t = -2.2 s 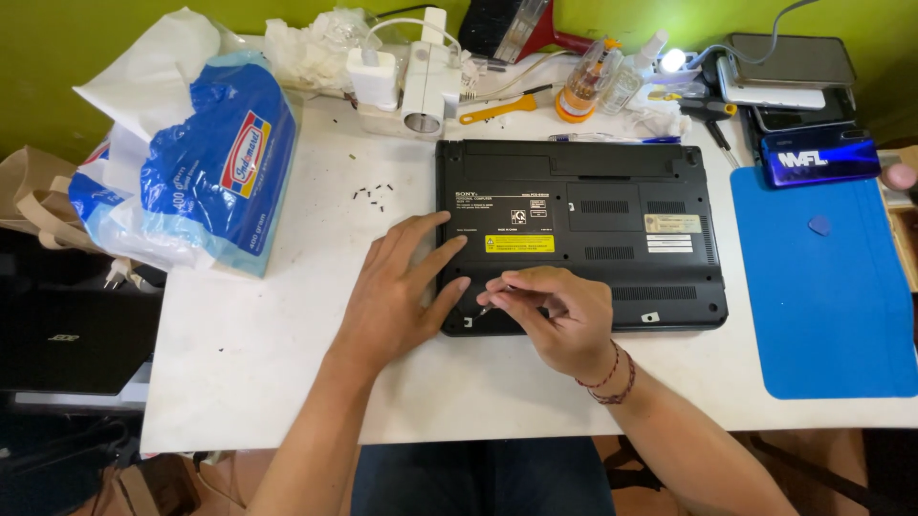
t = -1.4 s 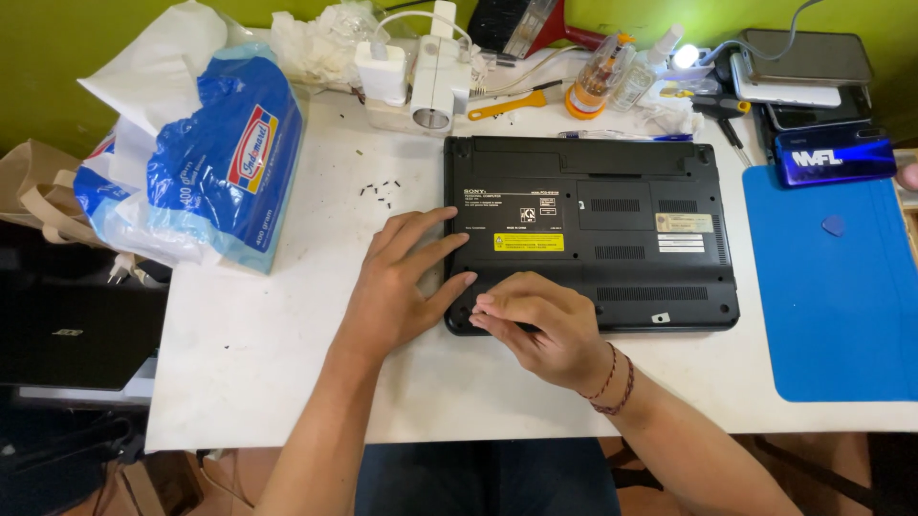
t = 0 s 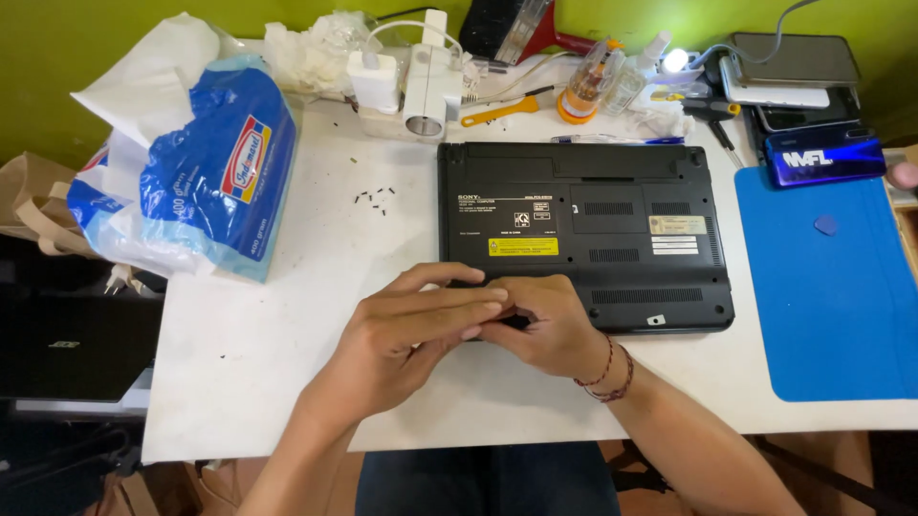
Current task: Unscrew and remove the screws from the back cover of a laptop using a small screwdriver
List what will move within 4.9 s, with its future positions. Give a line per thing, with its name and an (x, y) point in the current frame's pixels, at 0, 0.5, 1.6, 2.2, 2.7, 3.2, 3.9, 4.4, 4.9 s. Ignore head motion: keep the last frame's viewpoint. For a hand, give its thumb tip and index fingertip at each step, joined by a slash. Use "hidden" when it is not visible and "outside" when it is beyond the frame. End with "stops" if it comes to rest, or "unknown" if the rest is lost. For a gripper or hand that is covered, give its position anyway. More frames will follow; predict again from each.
left hand: (479, 322)/(503, 306) (477, 313)/(496, 303) (479, 308)/(492, 299) (484, 310)/(501, 298) (486, 312)/(503, 303) (476, 307)/(498, 294) (484, 309)/(483, 284) (482, 309)/(487, 292) (488, 309)/(498, 285)
right hand: (473, 320)/(482, 312) (489, 315)/(497, 314) (525, 267)/(514, 253) stops

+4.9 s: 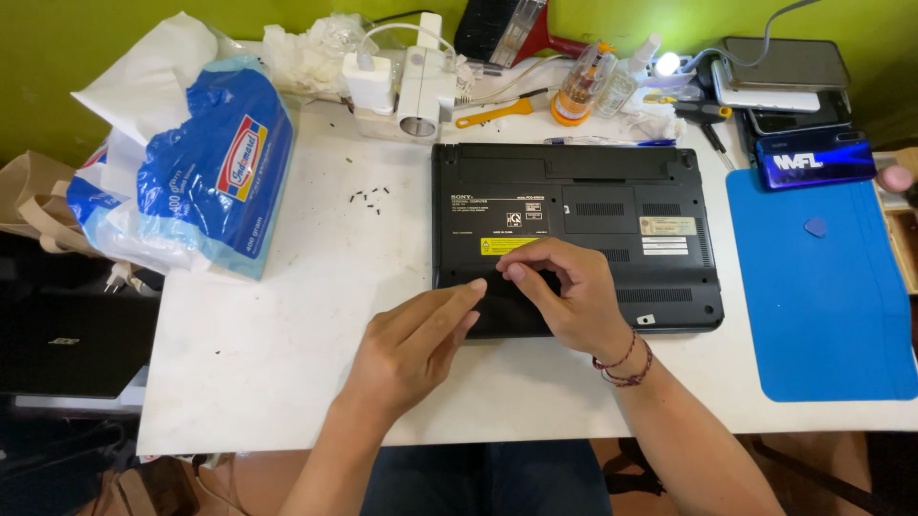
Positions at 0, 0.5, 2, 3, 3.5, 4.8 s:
small silver screwdriver: hidden hidden (501, 278) (496, 287) (482, 301) (473, 303)
left hand: (476, 308)/(486, 285) (469, 308)/(472, 288) (461, 332)/(461, 325) (440, 308)/(442, 310) (464, 351)/(456, 308) (465, 345)/(456, 314)
right hand: (512, 266)/(504, 261) (511, 268)/(502, 261) (492, 291)/(493, 248) (486, 299)/(489, 254) (480, 310)/(480, 269) (473, 304)/(467, 271)

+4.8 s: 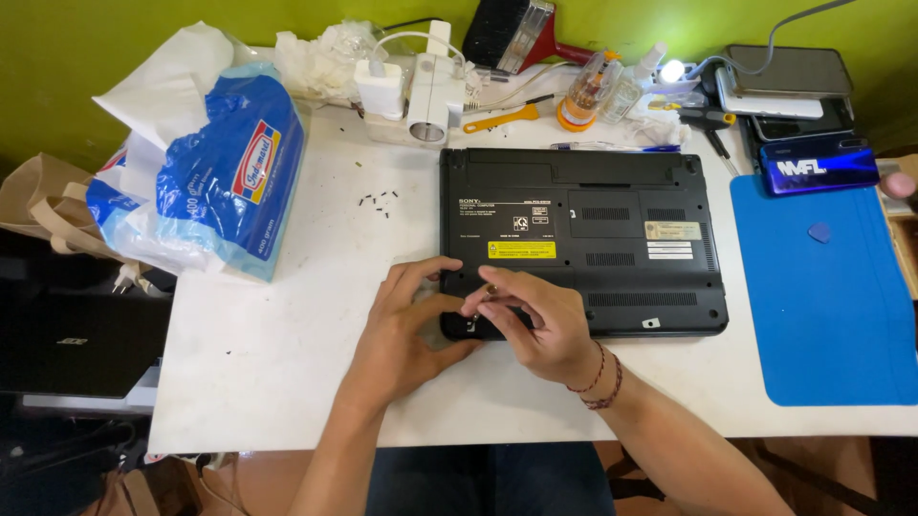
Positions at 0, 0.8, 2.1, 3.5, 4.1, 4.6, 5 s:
small silver screwdriver: (483, 302) (485, 307) (603, 235) hidden (600, 314) (601, 308) (603, 303)
tiny black screw: hidden (470, 327) (383, 218) stops
left hand: (474, 344)/(465, 313) (469, 335)/(470, 318) (493, 279)/(482, 249) (555, 346)/(579, 272) stops
right hand: (483, 303)/(478, 271) (498, 298)/(495, 283) (611, 234)/(628, 199) (602, 315)/(597, 312) (593, 324)/(602, 302) (605, 307)/(600, 292) (594, 312)/(600, 298)

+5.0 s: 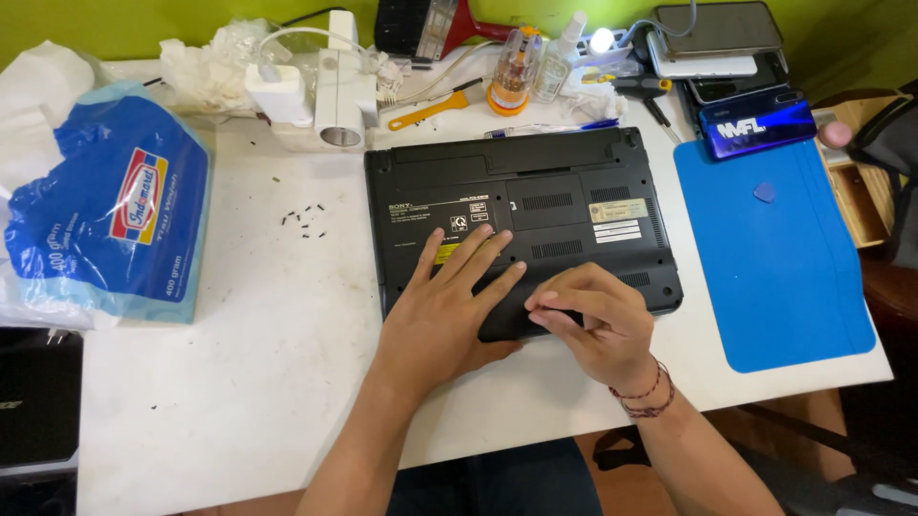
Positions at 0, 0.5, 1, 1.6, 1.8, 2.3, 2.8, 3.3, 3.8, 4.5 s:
right hand: (539, 310)/(542, 296) (563, 295)/(564, 260) (556, 296)/(554, 268) (554, 300)/(550, 269) (550, 302)/(552, 276) (553, 298)/(552, 270) (545, 302)/(549, 277) (553, 301)/(558, 276) (553, 303)/(556, 276) (558, 296)/(558, 271)

